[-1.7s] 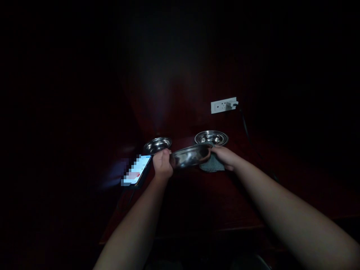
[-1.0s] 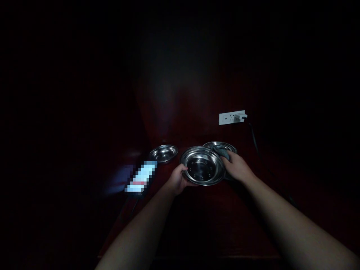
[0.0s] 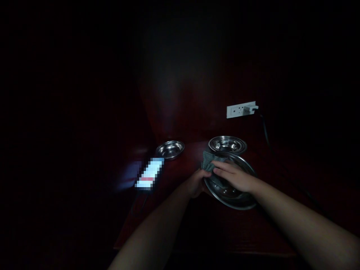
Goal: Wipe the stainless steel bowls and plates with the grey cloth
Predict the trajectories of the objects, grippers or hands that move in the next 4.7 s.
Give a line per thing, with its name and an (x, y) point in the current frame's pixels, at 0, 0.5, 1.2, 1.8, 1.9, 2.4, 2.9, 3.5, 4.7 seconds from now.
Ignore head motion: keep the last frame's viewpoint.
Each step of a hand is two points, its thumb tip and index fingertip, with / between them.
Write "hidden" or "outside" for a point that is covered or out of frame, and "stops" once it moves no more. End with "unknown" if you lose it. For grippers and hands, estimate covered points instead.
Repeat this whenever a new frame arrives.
stainless steel bowl: (229, 181) (230, 178) (211, 160) (204, 153) (204, 152) (210, 152) (212, 154) (210, 161) (199, 150)
grey cloth: (217, 167) (215, 180) (212, 175) (215, 167) (216, 167) (218, 167) (223, 165) (222, 171) (210, 153)
left hand: (211, 174)/(219, 170) (206, 163)/(217, 169) (200, 162)/(195, 153) (204, 166)/(185, 147) (204, 167)/(185, 147) (210, 171)/(191, 146) (204, 168)/(195, 146) (198, 162)/(197, 150) (195, 156)/(193, 150)
right hand: (214, 169)/(209, 169) (208, 181)/(205, 177) (214, 179)/(209, 185) (219, 157)/(232, 142) (220, 155)/(233, 141) (217, 164)/(220, 155) (223, 162)/(225, 154) (220, 162)/(222, 154) (224, 150)/(220, 148)

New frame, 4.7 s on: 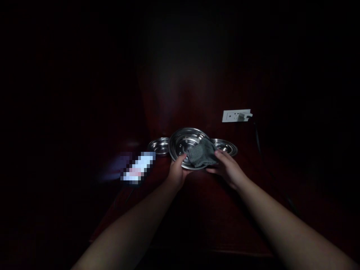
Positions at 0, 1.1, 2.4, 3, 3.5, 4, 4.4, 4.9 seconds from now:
stainless steel bowl: (191, 149) (204, 159) (203, 160) (204, 162) stops
grey cloth: (202, 153) (212, 160) (213, 161) stops
left hand: (187, 154)/(186, 149) (193, 166)/(192, 155) (189, 166)/(190, 155) stops
right hand: (216, 151)/(212, 149) (212, 164)/(213, 157) (214, 162)/(214, 158) (215, 164)/(214, 160) stops

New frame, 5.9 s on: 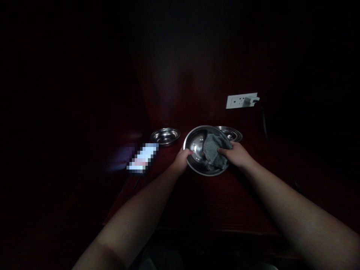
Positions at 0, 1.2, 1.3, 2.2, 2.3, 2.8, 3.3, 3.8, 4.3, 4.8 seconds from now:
right hand: (218, 150)/(217, 148) (219, 150)/(218, 148) (219, 151)/(218, 148) (218, 153)/(216, 148) (218, 153)/(215, 148) (220, 148)/(218, 145) (219, 147)/(218, 143) (218, 148)/(217, 144) (218, 148)/(217, 144) (218, 147)/(218, 140)

